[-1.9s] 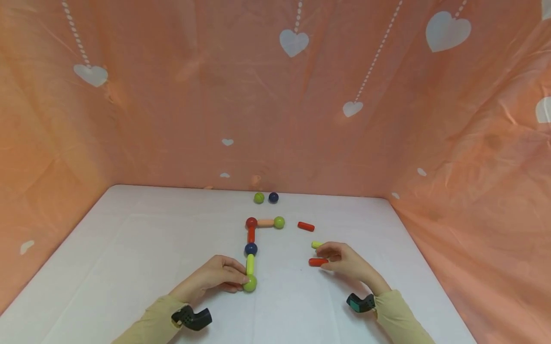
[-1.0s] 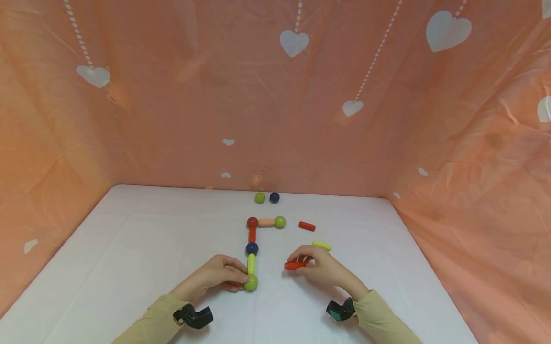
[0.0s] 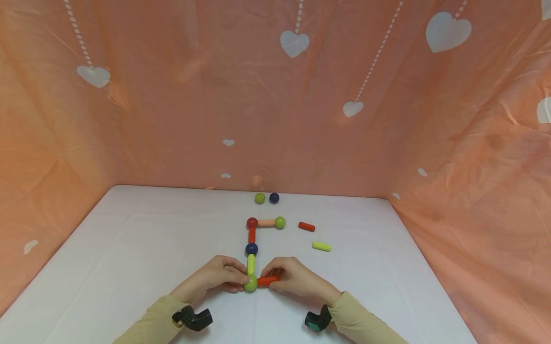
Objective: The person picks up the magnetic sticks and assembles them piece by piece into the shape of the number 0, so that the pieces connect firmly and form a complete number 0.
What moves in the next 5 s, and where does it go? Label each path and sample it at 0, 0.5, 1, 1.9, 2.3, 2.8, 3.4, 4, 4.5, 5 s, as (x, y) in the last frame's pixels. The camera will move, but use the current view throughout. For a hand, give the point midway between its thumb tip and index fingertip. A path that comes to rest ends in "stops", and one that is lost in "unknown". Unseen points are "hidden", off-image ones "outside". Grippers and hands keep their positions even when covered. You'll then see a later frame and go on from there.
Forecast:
dark blue magnetic ball: (275, 199) (275, 199) (275, 199) (275, 199) (275, 199) (275, 202) (277, 204) (286, 214) (292, 252) (288, 275)
right hand: (262, 283) (262, 280) (274, 226) (274, 195) (272, 197) (269, 200) (271, 204) (280, 214) (287, 252) (284, 276)

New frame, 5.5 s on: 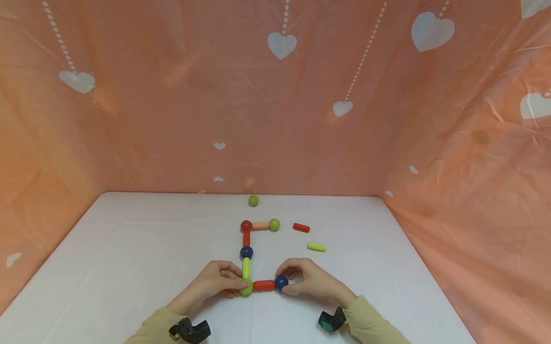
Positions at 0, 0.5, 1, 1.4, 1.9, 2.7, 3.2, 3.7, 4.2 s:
neon yellow magnetic stick: (316, 247) (316, 247) (316, 247) (316, 247) (316, 247) (315, 241) (295, 249) (279, 259) (278, 265)
right hand: (275, 283) (287, 263) (308, 239) (311, 240) (309, 246) (307, 241) (289, 245) (275, 255) (273, 261)

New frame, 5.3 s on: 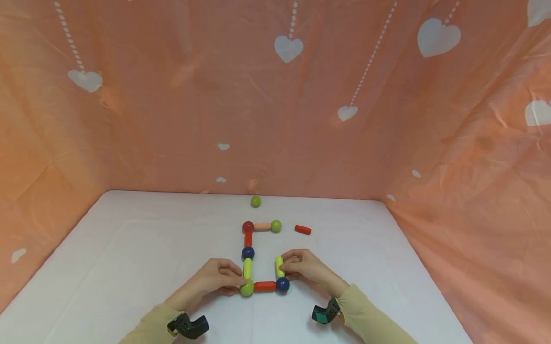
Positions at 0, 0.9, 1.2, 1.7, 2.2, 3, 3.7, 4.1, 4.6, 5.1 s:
green magnetic ball: (256, 202) (256, 202) (256, 202) (257, 202) (258, 210) (257, 211) (273, 244) (274, 248) (278, 251) (277, 252)
left hand: (242, 277) (246, 202) (251, 201) (255, 200) (258, 209) (256, 210) (272, 242) (274, 246) (277, 249) (273, 244)

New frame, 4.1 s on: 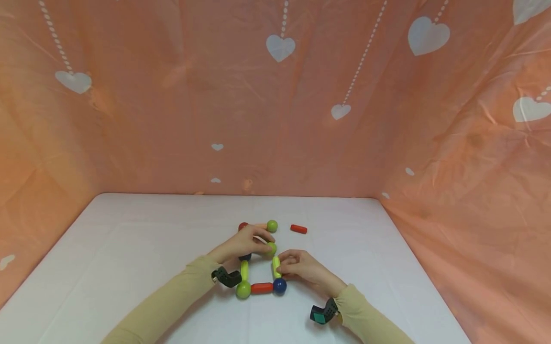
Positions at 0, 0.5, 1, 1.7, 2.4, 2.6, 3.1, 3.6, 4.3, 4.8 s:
left hand: (270, 246) (274, 249) (269, 244) (239, 246) (242, 252) stops
right hand: (273, 265) (275, 264) (273, 257) (273, 257) (270, 256) (269, 256) (271, 256) (288, 231) (293, 227) (288, 228)

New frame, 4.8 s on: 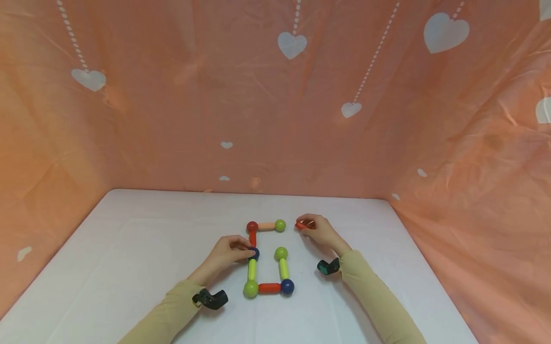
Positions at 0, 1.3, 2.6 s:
red magnetic stick: (303, 226) (282, 238) (281, 238)
right hand: (296, 227) (278, 234) (277, 239)

